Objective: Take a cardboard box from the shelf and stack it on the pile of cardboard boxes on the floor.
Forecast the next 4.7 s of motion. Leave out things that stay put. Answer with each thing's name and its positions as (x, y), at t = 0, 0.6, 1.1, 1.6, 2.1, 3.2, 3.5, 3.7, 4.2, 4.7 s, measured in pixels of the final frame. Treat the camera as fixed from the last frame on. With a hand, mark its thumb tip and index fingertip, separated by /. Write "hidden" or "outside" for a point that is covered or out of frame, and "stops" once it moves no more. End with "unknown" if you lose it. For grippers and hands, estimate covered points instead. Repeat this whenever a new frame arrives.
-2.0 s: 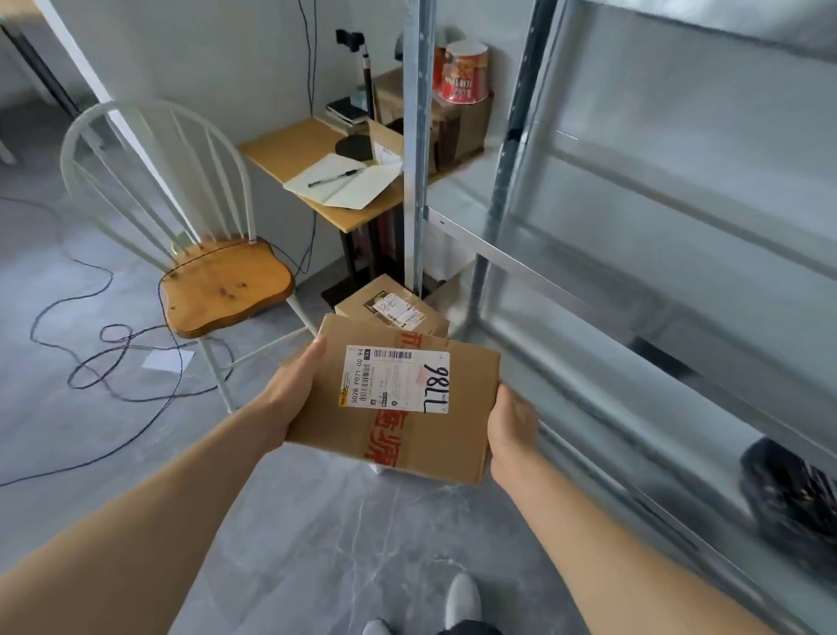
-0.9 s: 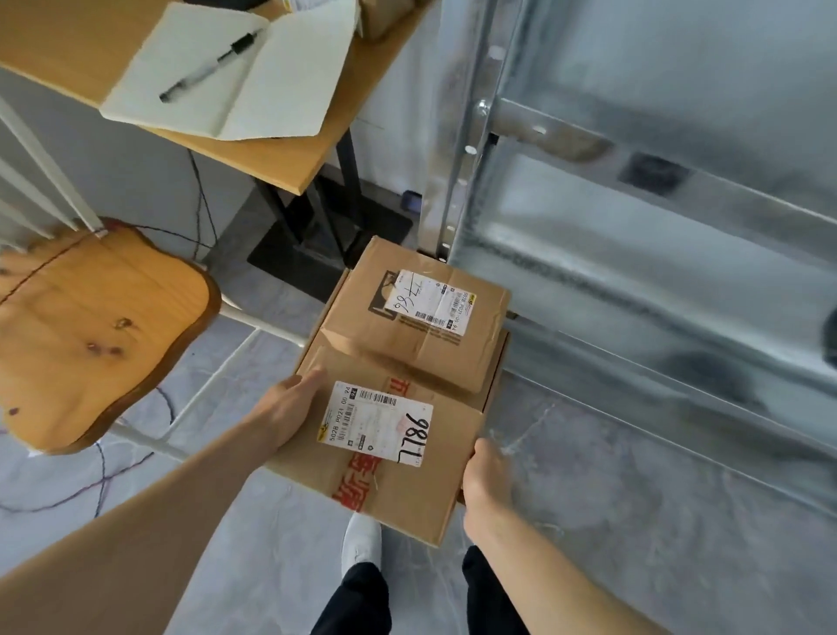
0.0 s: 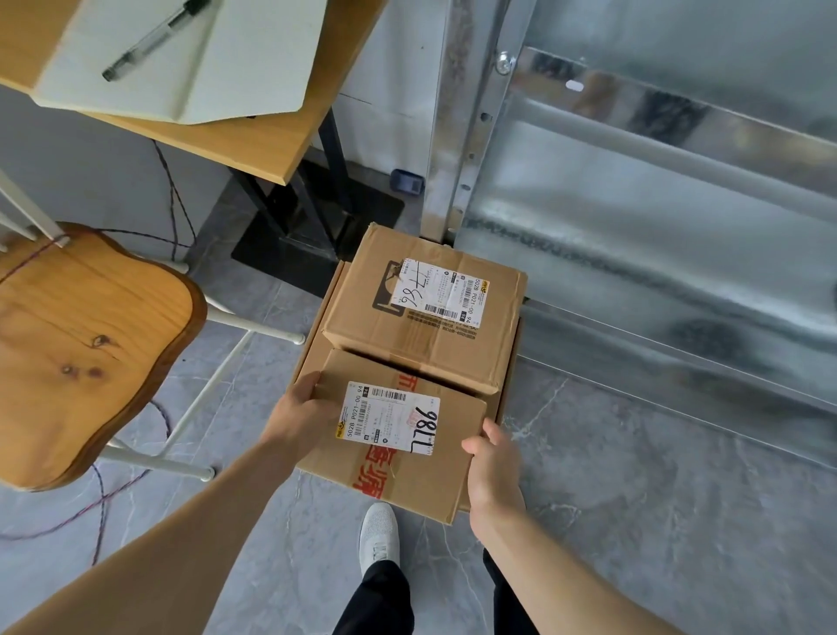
left hand: (340, 413)/(328, 378) (342, 416)/(325, 378) (361, 399)/(346, 348) unknown
right hand: (466, 448)/(483, 422) (462, 451)/(482, 419) (499, 434)/(529, 399) outside unknown

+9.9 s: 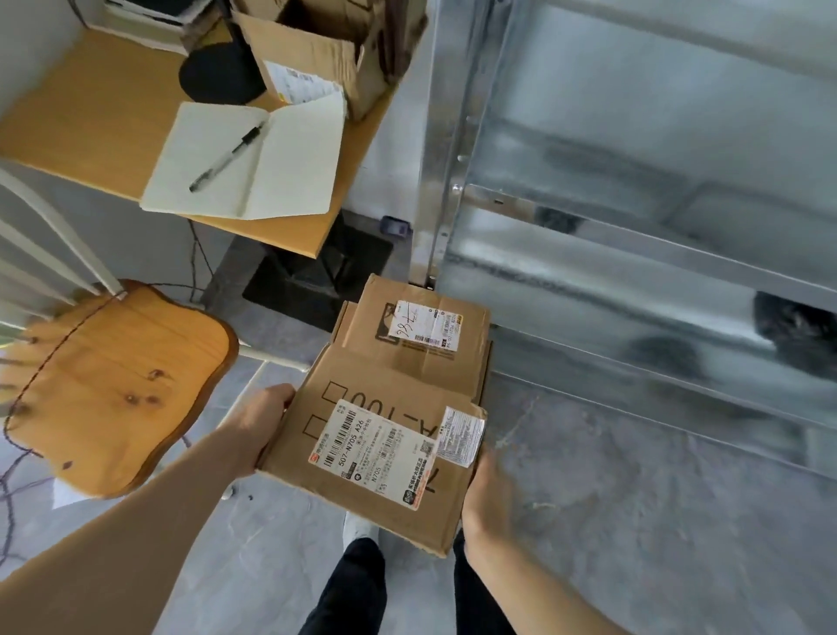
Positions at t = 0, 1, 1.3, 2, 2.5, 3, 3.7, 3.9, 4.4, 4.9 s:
cardboard box printed A-100 with two white labels: (375, 445) (386, 424) (386, 420) (416, 440) hidden hidden hidden hidden hidden hidden
left hand: (294, 396)/(309, 418) (314, 381)/(336, 405) (310, 373)/(329, 393) (504, 272)/(493, 273) outside unknown
right hand: (479, 440)/(447, 451) (479, 425)/(449, 442) (485, 427)/(459, 445) (664, 396)/(633, 388) outside unknown

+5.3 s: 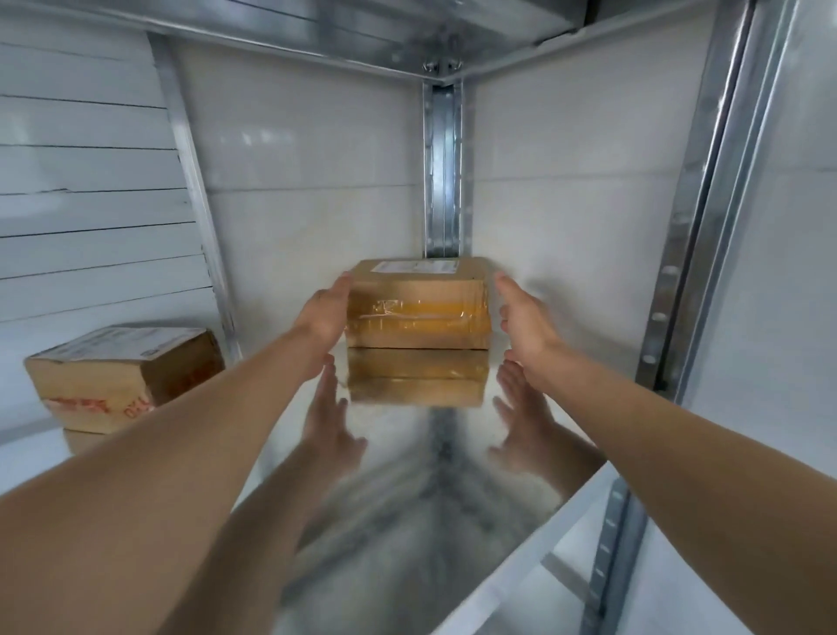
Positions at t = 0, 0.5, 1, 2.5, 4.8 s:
flat cardboard box with yellow tape and 7786 label: (418, 305) (454, 415) (419, 472) (399, 417) (143, 404)
left hand: (344, 270)/(338, 291) (320, 267)/(328, 312) (313, 312)/(318, 335) (324, 300)/(303, 353) outside
right hand: (498, 271)/(486, 285) (520, 264)/(503, 295) (445, 284)/(440, 300) (442, 256)/(421, 293) unknown

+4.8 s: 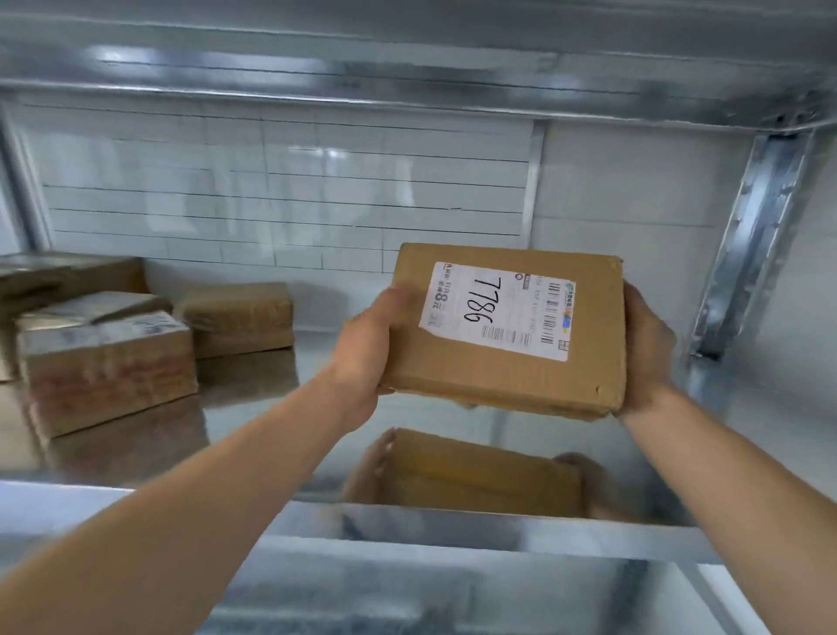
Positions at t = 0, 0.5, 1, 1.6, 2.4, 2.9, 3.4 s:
flat cardboard box with yellow tape and 7786 label: (505, 327) (86, 367) outside outside outside outside outside
left hand: (408, 286)/(429, 307) outside outside outside outside outside outside

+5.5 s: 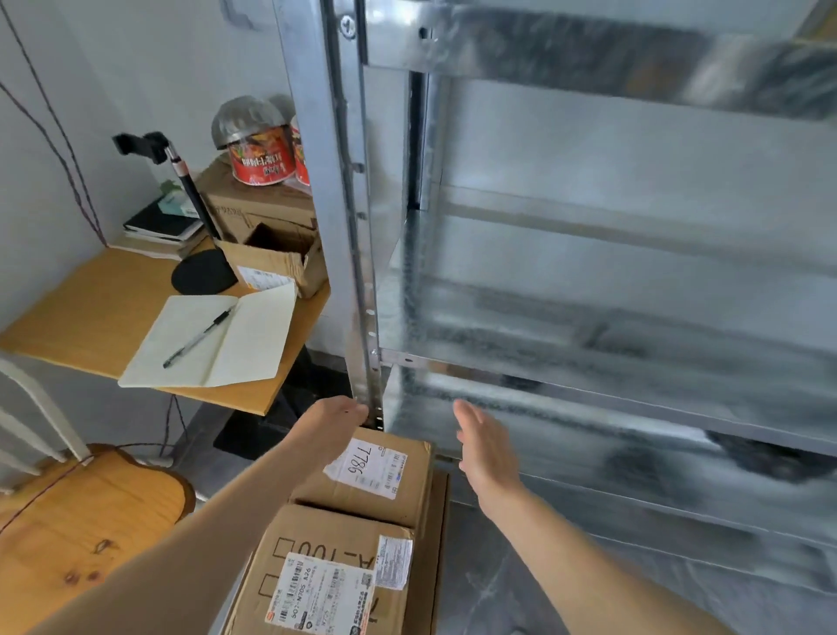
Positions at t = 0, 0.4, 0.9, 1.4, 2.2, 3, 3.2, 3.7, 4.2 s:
left hand: (357, 406)/(357, 414) (504, 283)/(502, 295) outside unknown
right hand: (458, 397)/(455, 395) (567, 288)/(557, 303) outside unknown

